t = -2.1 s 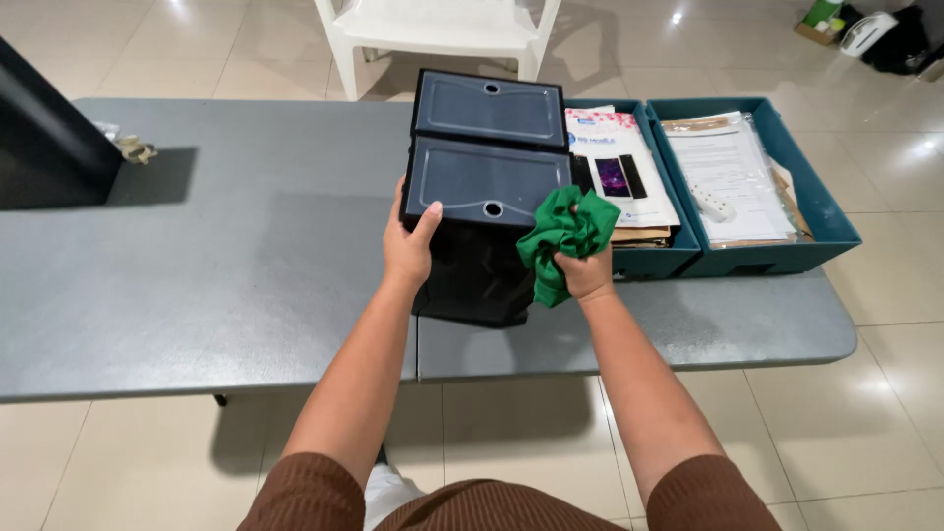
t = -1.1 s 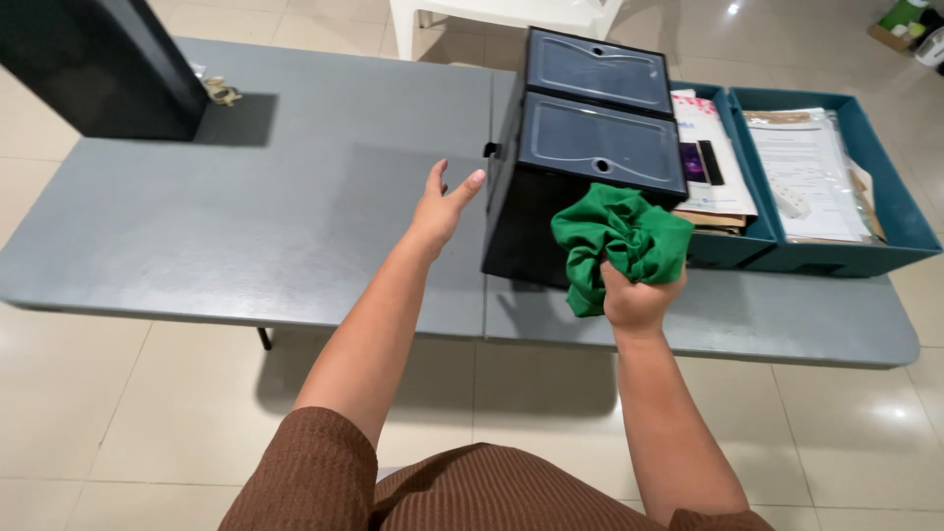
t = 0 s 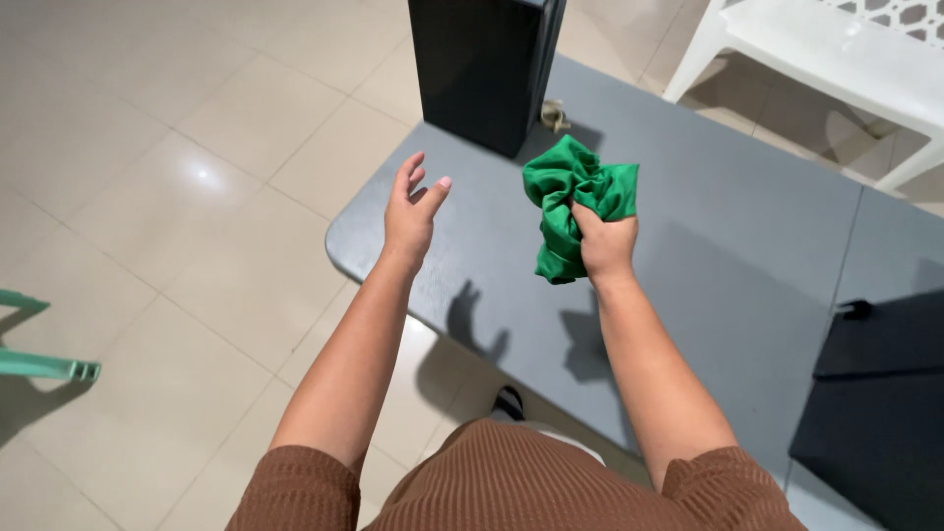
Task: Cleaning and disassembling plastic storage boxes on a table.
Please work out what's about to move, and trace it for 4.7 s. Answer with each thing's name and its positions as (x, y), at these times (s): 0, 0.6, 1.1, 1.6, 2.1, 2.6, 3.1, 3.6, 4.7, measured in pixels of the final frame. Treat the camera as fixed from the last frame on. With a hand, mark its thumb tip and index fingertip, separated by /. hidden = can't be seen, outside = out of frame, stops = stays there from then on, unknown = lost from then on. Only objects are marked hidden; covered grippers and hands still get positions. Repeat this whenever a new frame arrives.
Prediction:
green cloth: (575, 196) (646, 86) (546, 42) (526, 74) (593, 140) (704, 213) (809, 318) (891, 416) outside
black storage box with translucent lid: (484, 71) (484, 71) (497, 16) (474, 36) (531, 101) (630, 161) (719, 243) (765, 310) (862, 389)
left hand: (446, 181)/(418, 154) (458, 74)/(424, 62) outside outside (472, 54)/(464, 36) (581, 120)/(567, 97) (686, 203)/(672, 173) (727, 290)/(704, 253) (870, 412)/(825, 333)
right hand: (578, 198)/(586, 189) (638, 98)/(678, 49) (540, 43)/(560, 18) (526, 78)/(537, 59) (585, 141)/(604, 117) (697, 216)/(709, 198) (802, 316)/(820, 300) (893, 427)/(924, 397) outside

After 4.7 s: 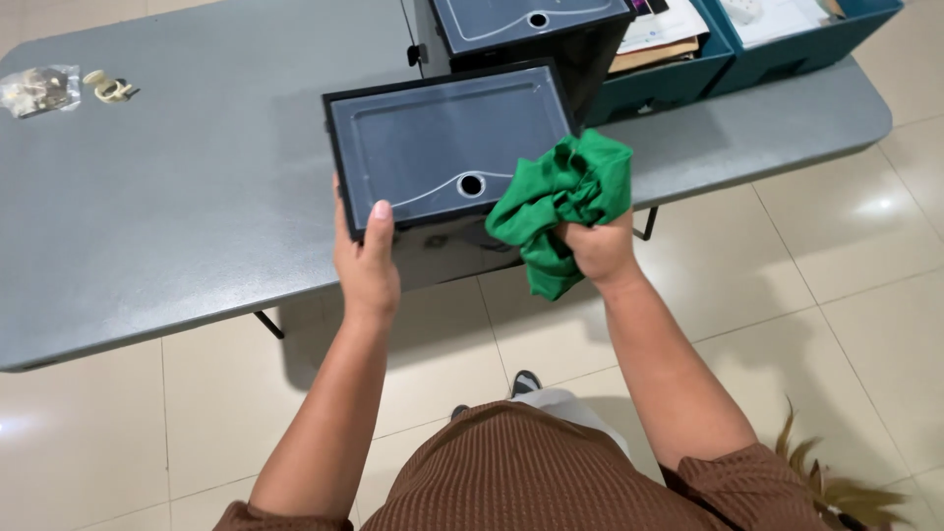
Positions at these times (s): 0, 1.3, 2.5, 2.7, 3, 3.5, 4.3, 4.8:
green cloth: (561, 204) (619, 75) (353, 173) (320, 194) (330, 220) (249, 238) (14, 263) (187, 175)
black storage box with translucent lid: (450, 174) (492, 95) (528, 174) stops
left hand: (380, 206)/(349, 166) (470, 69)/(452, 73) (279, 230)/(249, 212) (221, 276)/(192, 259) (200, 310)/(170, 293) (163, 317)/(131, 295) outside (18, 288)/outside
right hand: (551, 216)/(561, 173) (613, 85)/(630, 31) (353, 184)/(373, 134) (331, 234)/(342, 173) (328, 273)/(339, 243) (253, 295)/(239, 253) outside (153, 217)/(182, 173)

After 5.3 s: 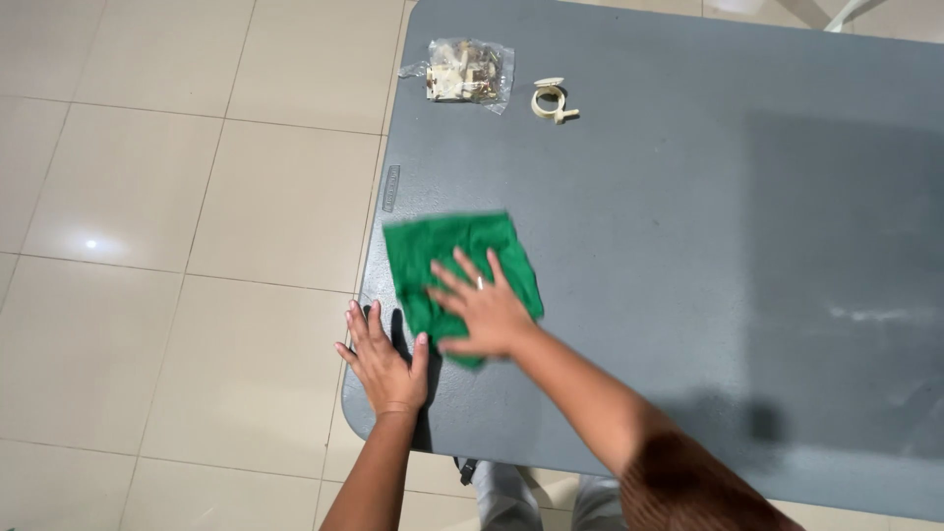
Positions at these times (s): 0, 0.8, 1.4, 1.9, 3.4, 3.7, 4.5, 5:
green cloth: (460, 280) (420, 250) (503, 212) (530, 286) (437, 318) (520, 359) outside outside
white plastic ring clamp: (552, 102) (552, 102) (552, 102) (552, 102) (485, 308) (640, 353) outside outside
left hand: (429, 335)/(375, 302) (429, 339)/(381, 304) (443, 344)/(391, 307) (449, 361)/(420, 321) (453, 381)/(438, 337) (503, 410)/(505, 375) outside outside
right hand: (437, 351)/(431, 287) (394, 316)/(384, 253) (451, 258)/(474, 207) (512, 346)/(511, 282) (496, 337)/(488, 325) (644, 391)/(646, 376) outside outside

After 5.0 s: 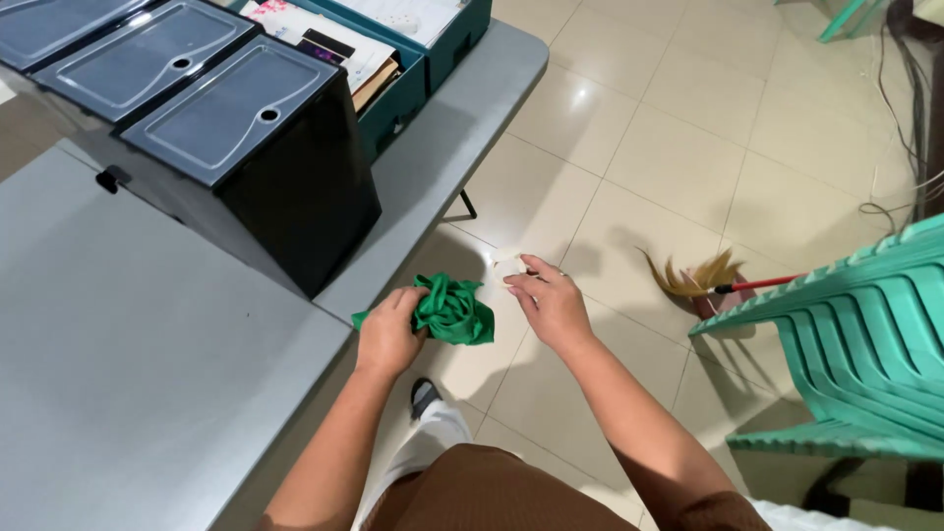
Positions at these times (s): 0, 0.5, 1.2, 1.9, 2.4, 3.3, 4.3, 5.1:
green cloth: (447, 310) (446, 211) (451, 165) (417, 274) outside outside outside outside
white plastic ring clamp: (510, 271) (462, 150) (386, 91) (336, 69) stops
left hand: (424, 329)/(425, 294) (423, 230)/(424, 196) (439, 186)/(424, 165) (416, 312)/(385, 305) outside outside outside outside
right hand: (514, 289)/(510, 280) (471, 182)/(466, 173) (395, 108)/(388, 104) (443, 255)/(418, 235) (362, 522)/outside outside outside outside

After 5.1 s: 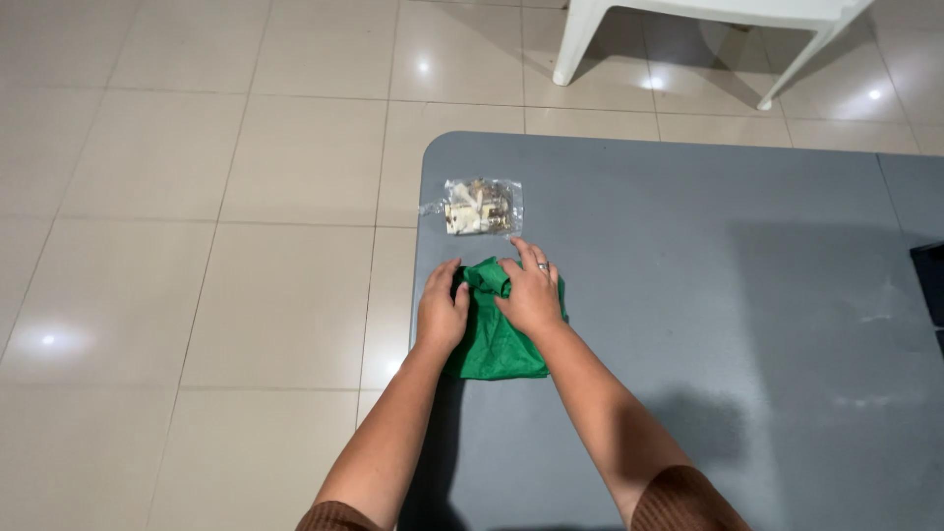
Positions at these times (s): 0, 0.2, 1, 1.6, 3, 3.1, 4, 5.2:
green cloth: (499, 322) (501, 305) (523, 466) outside outside outside outside outside
clear plastic bag of small parts: (481, 207) (481, 207) (558, 356) outside outside outside outside outside
left hand: (461, 288)/(456, 261) (465, 250)/(453, 229) (550, 375)/(540, 372) outside outside outside outside outside
right hand: (497, 302)/(499, 268) (493, 280)/(497, 246) (546, 428)/(549, 399) outside outside outside outside outside

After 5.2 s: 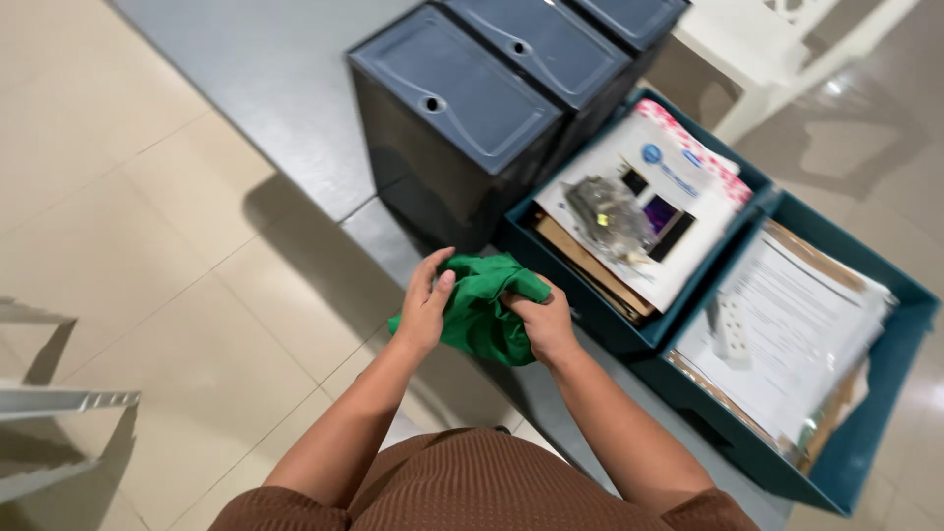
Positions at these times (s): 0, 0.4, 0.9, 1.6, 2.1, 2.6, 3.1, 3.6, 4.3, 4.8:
green cloth: (479, 307) (326, 262) (163, 235) (275, 130) (243, 95) outside outside outside outside outside
left hand: (449, 274)/(450, 253) (281, 260)/(280, 246) (137, 226)/(146, 200) (179, 123)/(165, 88) (192, 78)/(195, 52) outside outside outside outside outside
right hand: (504, 298)/(503, 286) (337, 260)/(339, 249) (173, 217)/(210, 174) (295, 121)/(298, 86) (219, 104)/(229, 66) outside outside outside outside outside

